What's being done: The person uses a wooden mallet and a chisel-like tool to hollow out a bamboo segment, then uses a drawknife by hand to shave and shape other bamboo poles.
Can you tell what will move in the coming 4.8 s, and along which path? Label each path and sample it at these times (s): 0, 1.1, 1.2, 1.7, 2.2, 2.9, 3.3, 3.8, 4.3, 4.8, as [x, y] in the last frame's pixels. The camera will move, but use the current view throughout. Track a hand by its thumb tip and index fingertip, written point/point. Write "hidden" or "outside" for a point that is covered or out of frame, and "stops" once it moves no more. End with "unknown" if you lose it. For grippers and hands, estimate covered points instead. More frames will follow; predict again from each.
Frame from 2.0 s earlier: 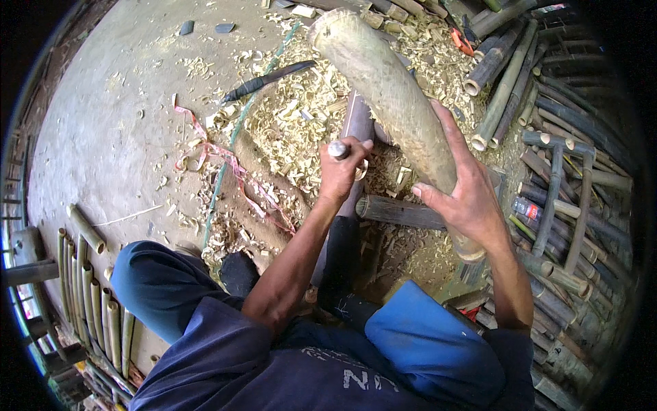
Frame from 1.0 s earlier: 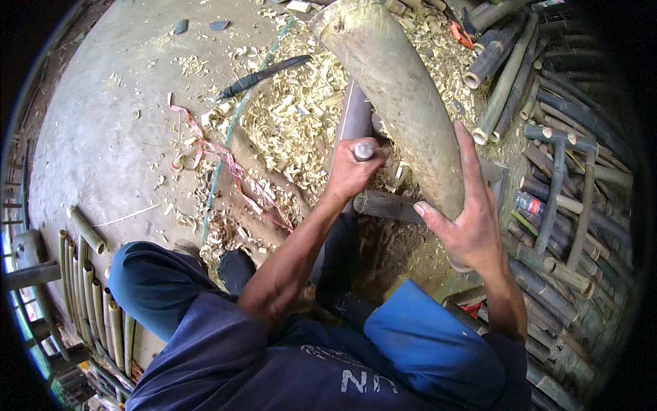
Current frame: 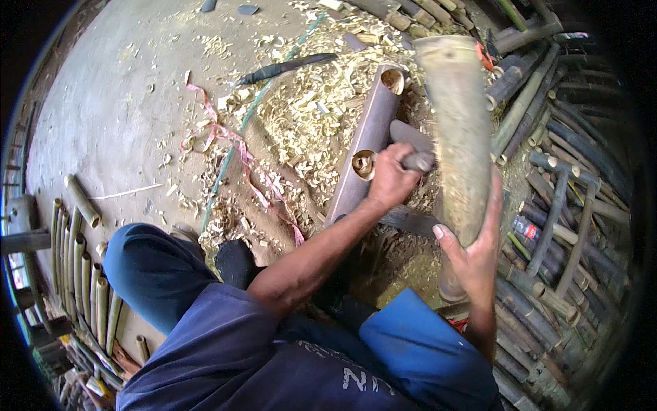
thick pale wooden mallet: [462, 164] [468, 229] [470, 231] [486, 222] [467, 209] [483, 205] [483, 210] [470, 209] [443, 206] [437, 266]
metal chisel: [398, 161] [407, 140] [414, 147] [403, 157] [393, 160] [391, 203] [383, 198] [395, 158] [324, 117] [293, 133]
left hand: [422, 164]/[417, 162] [437, 145]/[428, 149] [446, 159]/[434, 160] [419, 177]/[415, 176] [406, 180]/[407, 172] [402, 213]/[412, 201] [389, 209]/[393, 197] [414, 176]/[405, 169] [342, 93]/[341, 102] [345, 168]/[325, 147]
right hand: [442, 227]/[488, 167] [428, 253]/[468, 234] [430, 254]/[467, 237] [454, 230]/[485, 216] [435, 231]/[478, 205] [439, 237]/[488, 202] [428, 251]/[480, 224] [431, 244]/[475, 213] [414, 231]/[456, 209] [403, 276]/[415, 281]

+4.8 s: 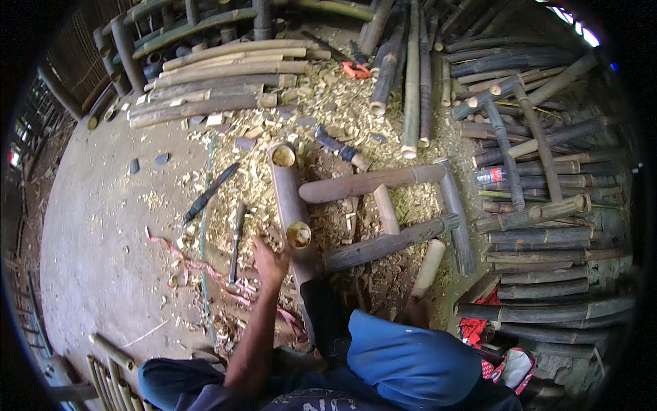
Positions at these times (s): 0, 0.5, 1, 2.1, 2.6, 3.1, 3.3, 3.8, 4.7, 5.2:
thick pale wooden mallet: [427, 270] [432, 269] [435, 271] hidden [442, 262] stops
long green bamboo pole: [413, 80] [413, 80] [413, 80] [438, 109] [425, 172] [417, 164] [429, 155] [427, 127] [486, 67] [501, 69]
left hand: [291, 245]/[269, 238] [320, 261]/[302, 266] [336, 267]/[320, 268] [363, 251]/[349, 238] [344, 340]/[332, 325] [337, 336]/[324, 314] [341, 307]/[325, 272] [440, 172]/[386, 76] [530, 159]/[476, 70] [537, 163]/[482, 72]
right hand: [406, 296]/[422, 294] [412, 293]/[423, 289] [421, 287]/[433, 284] [404, 187]/[429, 180] [392, 186]/[374, 192] [402, 171]/[383, 173] [435, 151]/[410, 138] [424, 159]/[426, 116] [439, 168]/[436, 115] unknown

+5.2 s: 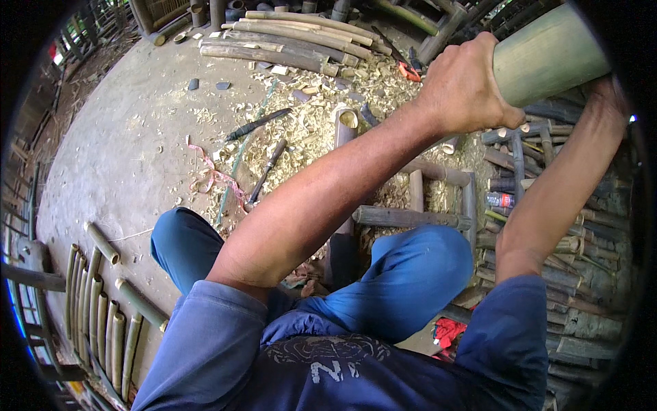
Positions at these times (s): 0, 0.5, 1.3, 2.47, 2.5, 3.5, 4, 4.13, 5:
long green bamboo pole: [505, 72] [455, 107] [404, 126] [500, 122] [496, 123] [418, 123] [405, 112] [415, 107] [391, 94]
carving knife with black-wrapped wooden handle: [370, 116] [370, 116] [370, 116] [370, 116] [370, 116] [370, 116] [370, 116] [370, 116] [385, 138]
left hand: [513, 118]/[485, 63] [464, 147]/[451, 84] [456, 154]/[458, 120] [330, 247]/[327, 214] [328, 250]/[323, 217] [343, 252]/[330, 244] [330, 208]/[326, 205] [321, 206]/[310, 199] [297, 227]/[292, 228]

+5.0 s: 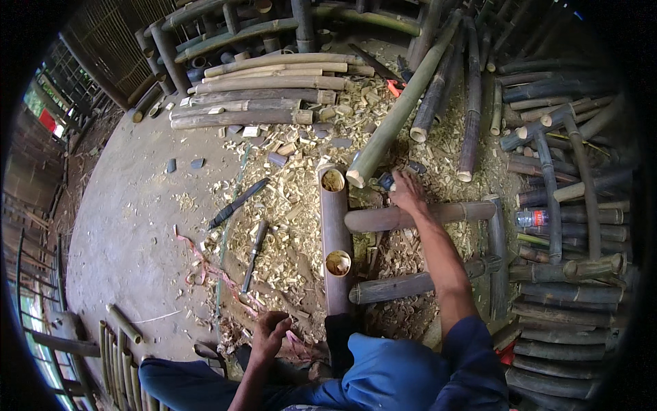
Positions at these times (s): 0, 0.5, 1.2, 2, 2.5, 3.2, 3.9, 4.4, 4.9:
carving knife with black-wrapped wooden handle: [388, 182] [380, 278] [314, 311] [325, 294] [347, 313] [343, 310] [351, 321] [317, 273] [346, 258]
left hand: [289, 321]/[288, 317] [366, 324]/[350, 285] [302, 325]/[293, 311] [302, 307]/[301, 290] [340, 333]/[325, 320] [342, 332]/[325, 321] [355, 340]/[338, 324] [304, 281]/[294, 279] [331, 284]/[326, 278]
right hand: [392, 197]/[397, 175] [383, 297]/[373, 279] [335, 288]/[322, 296] [335, 284]/[323, 288] [347, 283]/[341, 294] [347, 283]/[341, 294] [350, 291]/[351, 297] [330, 259]/[322, 265] [340, 263]/[331, 266]

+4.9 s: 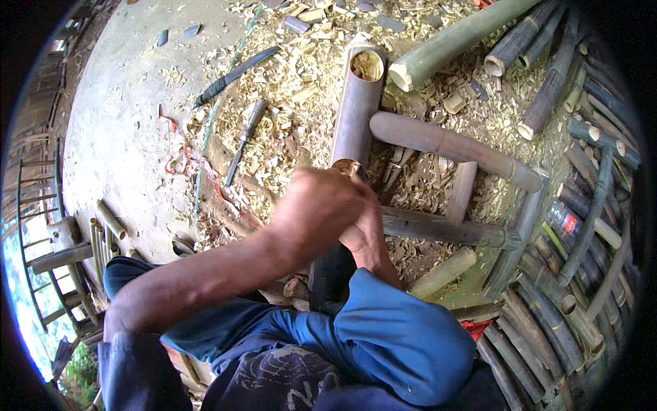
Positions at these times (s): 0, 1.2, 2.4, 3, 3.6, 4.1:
carving knife with black-wrapped wooden handle: [352, 177] [389, 203] [386, 215] [381, 213] [380, 210] [394, 136]
left hand: [323, 211]/[319, 201] [397, 233]/[436, 213] [388, 235]/[417, 170] [384, 239]/[405, 189] [373, 251]/[410, 222] [381, 168]/[362, 108]
right hand: [343, 179]/[331, 179] [393, 214]/[398, 206] [391, 232]/[390, 205] [378, 224]/[380, 204] [388, 207]/[392, 198] [370, 147]/[375, 153]

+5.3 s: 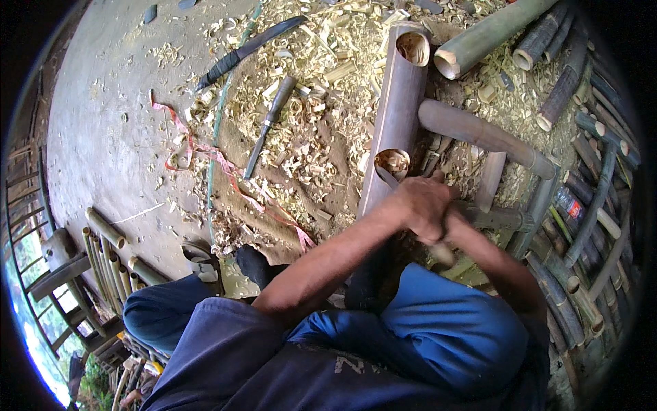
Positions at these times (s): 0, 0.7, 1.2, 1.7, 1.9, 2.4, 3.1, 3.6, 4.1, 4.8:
carving knife with black-wrapped wooden handle: [416, 214] [411, 221] [400, 226] [344, 232] [366, 206] [383, 233] [388, 228] [382, 191] [390, 195] [354, 214]
left hand: [426, 234]/[444, 203] [418, 243]/[452, 204] [402, 241]/[442, 211] [321, 251]/[318, 222] [327, 223]/[321, 208] [379, 263]/[358, 247] [395, 260]/[368, 245] [363, 210]/[349, 202] [375, 217]/[375, 203] [337, 238]/[325, 228]
right hand: [411, 225]/[408, 197] [405, 219]/[406, 201] [394, 199]/[399, 193] [383, 203]/[364, 208] [380, 189]/[359, 194] [392, 190]/[382, 196] [392, 196]/[387, 206] [388, 167]/[376, 168] [396, 182]/[383, 179] [376, 186]/[366, 193]

